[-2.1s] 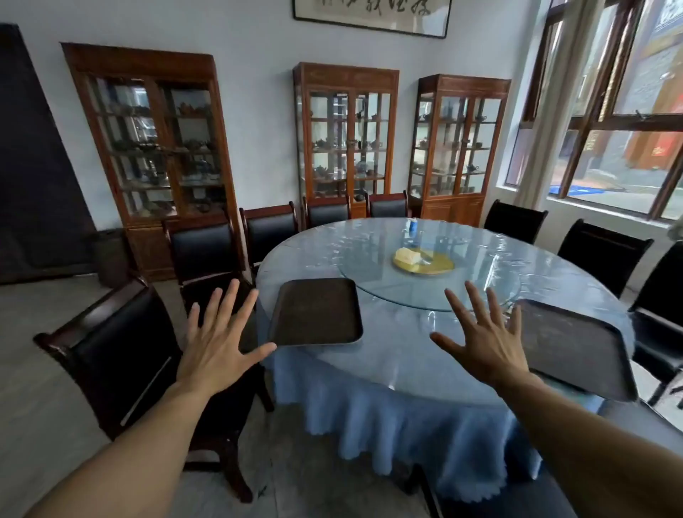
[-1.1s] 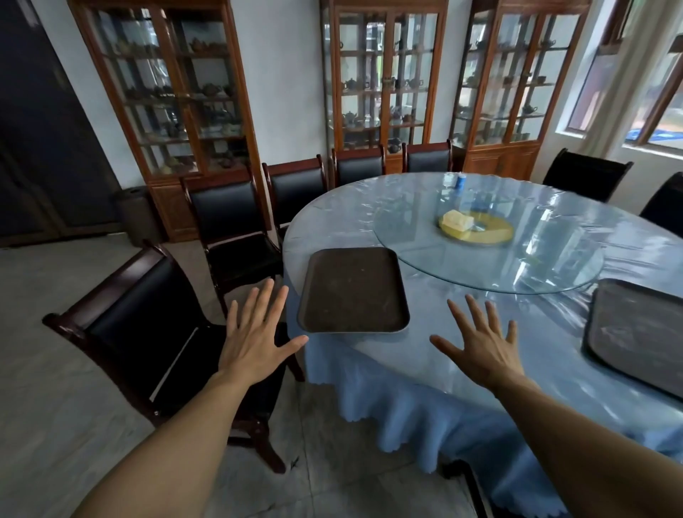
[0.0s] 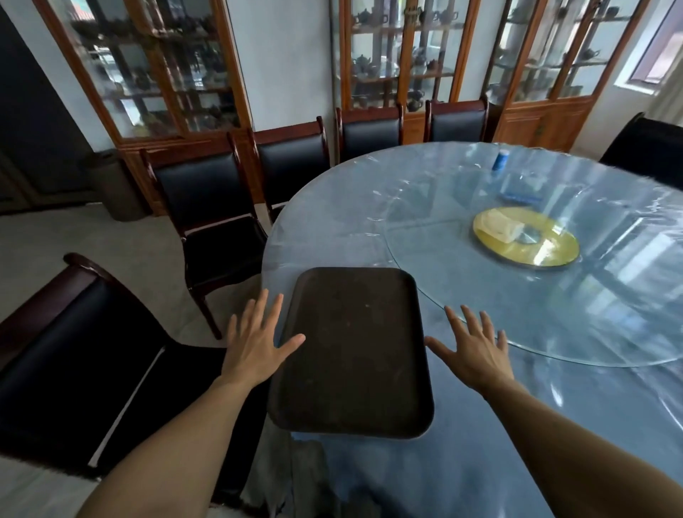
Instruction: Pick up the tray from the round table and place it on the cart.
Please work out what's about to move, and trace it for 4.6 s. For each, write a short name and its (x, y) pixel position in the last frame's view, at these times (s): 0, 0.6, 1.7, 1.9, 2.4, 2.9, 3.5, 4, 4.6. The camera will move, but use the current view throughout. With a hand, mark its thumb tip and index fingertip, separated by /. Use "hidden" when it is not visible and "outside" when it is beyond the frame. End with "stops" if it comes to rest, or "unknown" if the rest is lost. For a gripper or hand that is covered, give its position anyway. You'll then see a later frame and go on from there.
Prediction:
dark brown serving tray: (354, 342) (354, 342) (353, 329) (356, 319) (410, 320) (518, 383) outside hidden hidden
left hand: (300, 331)/(273, 290) (309, 313)/(291, 300) (306, 263)/(300, 300) (314, 240)/(316, 281) (368, 226)/(371, 265) (477, 251)/(463, 299) outside unknown
right hand: (427, 334)/(449, 303) (405, 323)/(431, 315) (424, 283)/(416, 315) (441, 278)/(428, 309) (534, 285)/(505, 320) outside/(680, 423) unknown

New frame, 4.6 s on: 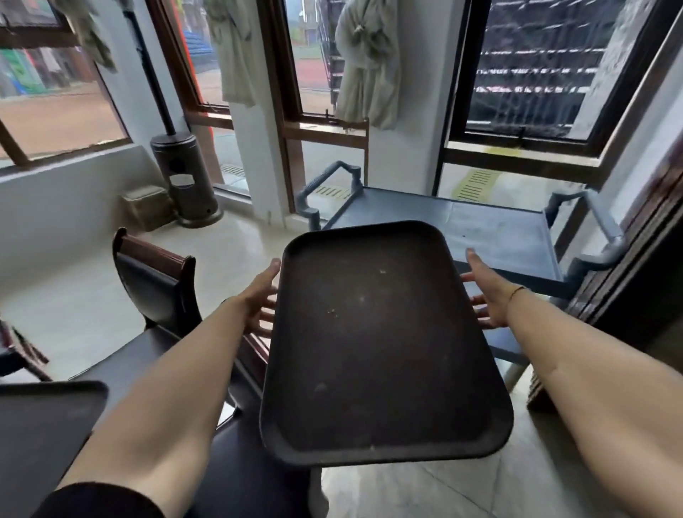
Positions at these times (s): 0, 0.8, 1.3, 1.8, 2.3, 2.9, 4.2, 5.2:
dark brown serving tray: (377, 330) (408, 262) (430, 219) (416, 203) (379, 191) (374, 200) (374, 211) (377, 217)
left hand: (281, 256)/(293, 296) (344, 205)/(347, 236) (370, 177)/(373, 202) (363, 166)/(366, 188) (346, 160)/(348, 182) (348, 179)/(348, 196) (349, 194)/(346, 208) (312, 183)/(299, 183)
right hand: (468, 247)/(450, 282) (487, 212)/(471, 241) (494, 180)/(480, 206) (471, 170)/(461, 191) (435, 168)/(428, 187) (425, 185)/(416, 199) (421, 203)/(413, 215) (368, 173)/(373, 171)

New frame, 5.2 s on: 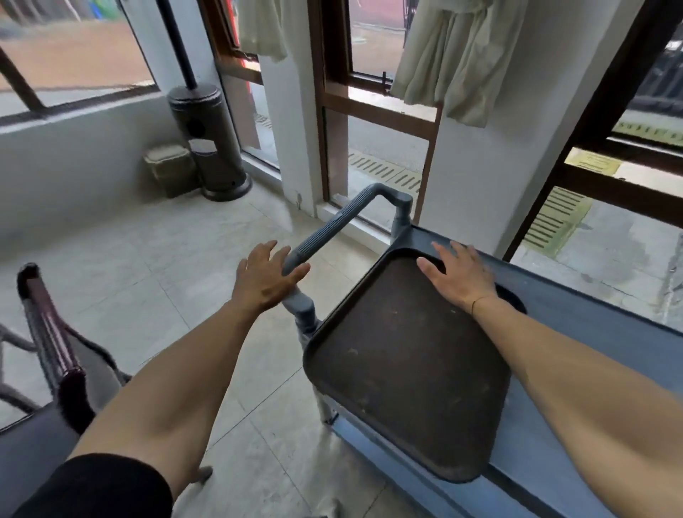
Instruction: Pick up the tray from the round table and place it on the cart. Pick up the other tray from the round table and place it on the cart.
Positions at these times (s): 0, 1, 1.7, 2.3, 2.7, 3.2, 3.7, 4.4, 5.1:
left hand: (301, 265)/(284, 249) outside unknown
right hand: (417, 258)/(431, 243) outside outside outside outside outside outside outside outside

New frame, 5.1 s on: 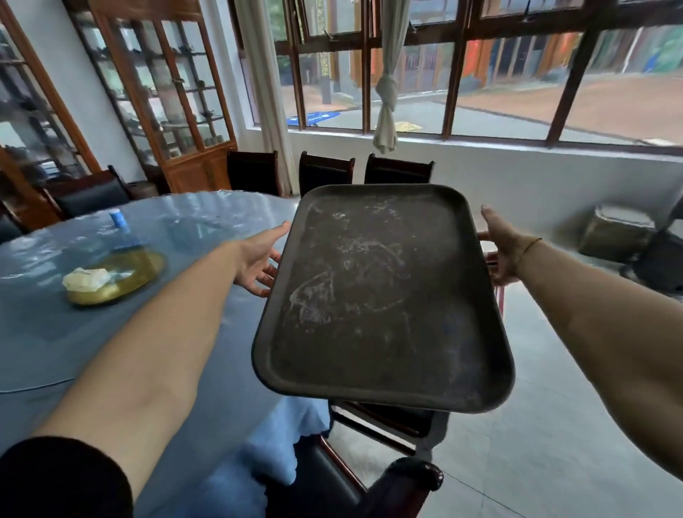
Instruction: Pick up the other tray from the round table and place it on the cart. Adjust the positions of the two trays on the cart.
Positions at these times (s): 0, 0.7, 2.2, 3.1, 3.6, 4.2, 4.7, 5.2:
brown serving tray with white smudges: (383, 286) outside hidden hidden hidden hidden hidden hidden
left hand: (292, 221)/(294, 270) (666, 274)/(619, 335) unknown
right hand: (481, 203)/(460, 242) outside unknown

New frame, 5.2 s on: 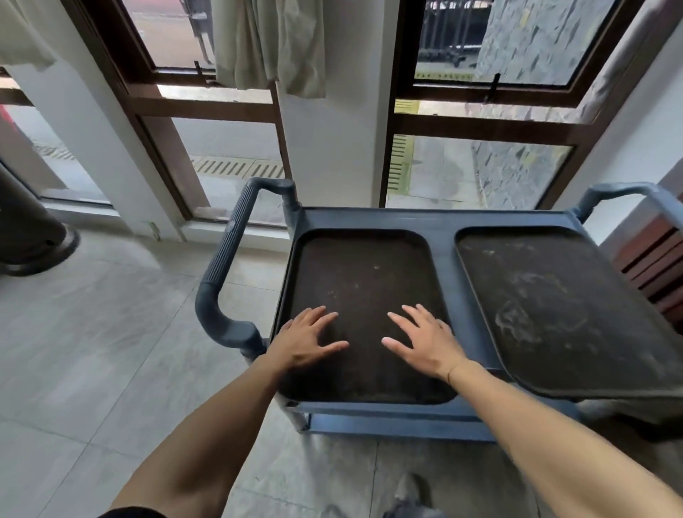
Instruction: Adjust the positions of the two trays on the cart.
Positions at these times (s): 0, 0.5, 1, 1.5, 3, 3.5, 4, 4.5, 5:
dark brown serving tray: (364, 307) (364, 307) (364, 297) (361, 273) (359, 266) (359, 277) stops
left hand: (346, 343)/(335, 312) (345, 409)/(348, 347) (335, 392)/(348, 339) (332, 352)/(345, 307) (332, 380)/(343, 327) (325, 372)/(343, 339) (326, 376)/(339, 342) (386, 368)/(370, 322) (526, 367)/(488, 318)
right hand: (385, 338)/(392, 313) (373, 415)/(370, 352) (377, 393)/(365, 345) (371, 353)/(360, 313) (384, 382)/(363, 330) (384, 373)/(364, 341) (376, 388)/(364, 347) (422, 361)/(423, 320) (608, 369)/(581, 326)

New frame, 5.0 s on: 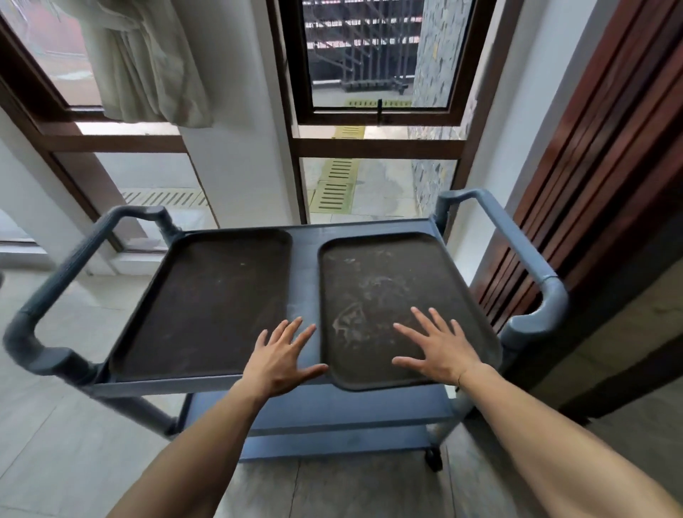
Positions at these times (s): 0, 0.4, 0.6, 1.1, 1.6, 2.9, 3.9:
brown serving tray with white smudges: (397, 303) (397, 303) (397, 303) (397, 296) (390, 273) (391, 269) (394, 284)
left hand: (326, 364)/(312, 321) (387, 395)/(378, 342) (390, 397)/(383, 344) (376, 387)/(387, 337) (366, 351)/(379, 311) (367, 380)/(376, 330) (361, 384)/(372, 347)
right hand: (395, 358)/(395, 321) (434, 386)/(425, 341) (434, 392)/(423, 340) (419, 379)/(410, 334) (406, 344)/(400, 307) (424, 378)/(405, 325) (424, 370)/(410, 342)

